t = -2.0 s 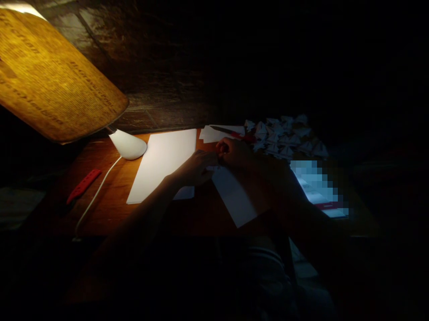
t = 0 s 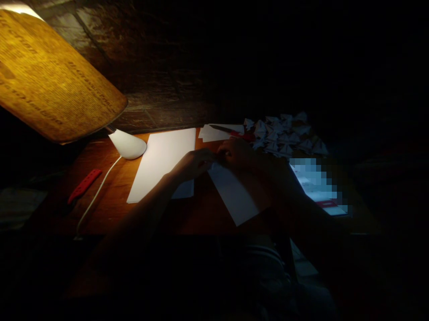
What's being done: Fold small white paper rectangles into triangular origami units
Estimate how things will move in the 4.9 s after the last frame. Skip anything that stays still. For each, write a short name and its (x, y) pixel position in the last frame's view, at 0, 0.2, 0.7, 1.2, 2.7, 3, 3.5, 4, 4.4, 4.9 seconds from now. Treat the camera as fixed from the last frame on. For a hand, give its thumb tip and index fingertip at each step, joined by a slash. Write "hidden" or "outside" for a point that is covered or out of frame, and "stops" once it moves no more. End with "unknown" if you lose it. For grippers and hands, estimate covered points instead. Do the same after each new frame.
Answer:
right hand: (220, 157)/(216, 158) (222, 156)/(216, 158) (225, 157)/(218, 160) (225, 158)/(219, 162) (219, 161)/(218, 161) (221, 161)/(219, 162) (230, 163)/(224, 167) (223, 154)/(220, 153) (217, 158)/(221, 160) (219, 159)/(220, 161)

